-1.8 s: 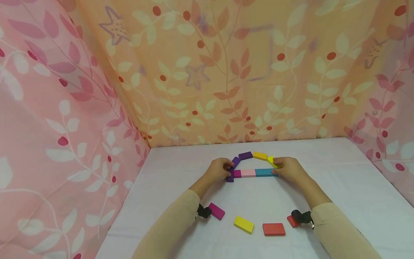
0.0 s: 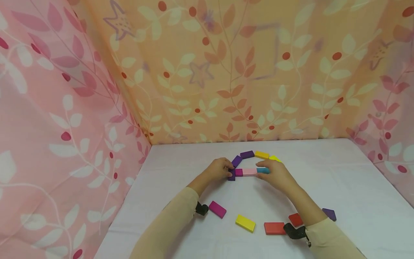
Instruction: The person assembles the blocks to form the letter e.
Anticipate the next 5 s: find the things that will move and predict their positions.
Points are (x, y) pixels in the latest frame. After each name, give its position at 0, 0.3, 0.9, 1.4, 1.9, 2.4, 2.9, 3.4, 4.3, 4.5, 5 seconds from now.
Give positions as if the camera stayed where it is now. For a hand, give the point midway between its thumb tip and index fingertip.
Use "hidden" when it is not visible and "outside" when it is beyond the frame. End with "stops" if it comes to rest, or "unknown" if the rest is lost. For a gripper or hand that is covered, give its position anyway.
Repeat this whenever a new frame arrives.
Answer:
magenta rectangular block: (217, 209) (217, 209) (217, 209) (217, 209) (217, 209) (217, 208) (217, 209) (221, 200) (238, 187) stops
right hand: (256, 170) (246, 176) (228, 193) (221, 204) (218, 210) (219, 214) (219, 214) (223, 205) (239, 192) stops

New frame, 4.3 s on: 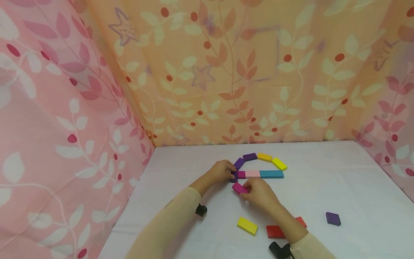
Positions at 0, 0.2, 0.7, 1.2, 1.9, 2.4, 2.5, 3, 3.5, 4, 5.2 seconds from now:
left hand: (235, 175) (235, 175) (235, 175) (235, 175) (235, 175) (235, 175) (235, 175) (235, 175) (235, 175) (235, 177) (239, 190)

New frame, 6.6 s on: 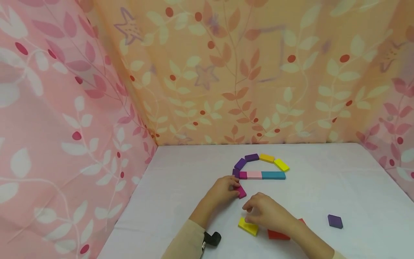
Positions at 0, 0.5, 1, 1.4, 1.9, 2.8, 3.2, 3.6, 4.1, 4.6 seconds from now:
yellow rectangular block: (248, 227) (247, 225) (247, 225) (250, 214) (255, 201) stops
right hand: (243, 218) (242, 226) (244, 229) (248, 218) (252, 204) stops

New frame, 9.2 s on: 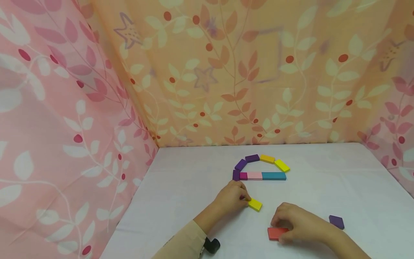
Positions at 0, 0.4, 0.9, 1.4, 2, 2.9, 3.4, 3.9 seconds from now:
red rectangular block: (278, 233) (278, 234) (276, 228) (272, 216) (272, 210) stops
right hand: (275, 235) (275, 236) (273, 231) (270, 220) (269, 214) stops

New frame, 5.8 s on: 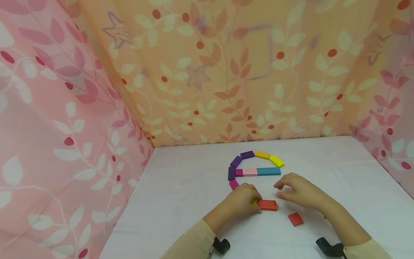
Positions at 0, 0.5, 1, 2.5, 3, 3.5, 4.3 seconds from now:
small red square block: (296, 219) (296, 219) (296, 219) (296, 219) (295, 220) (293, 216) (286, 203)
right hand: (276, 193) (289, 195) (294, 206) (295, 222) (294, 222) (292, 219) (286, 206)

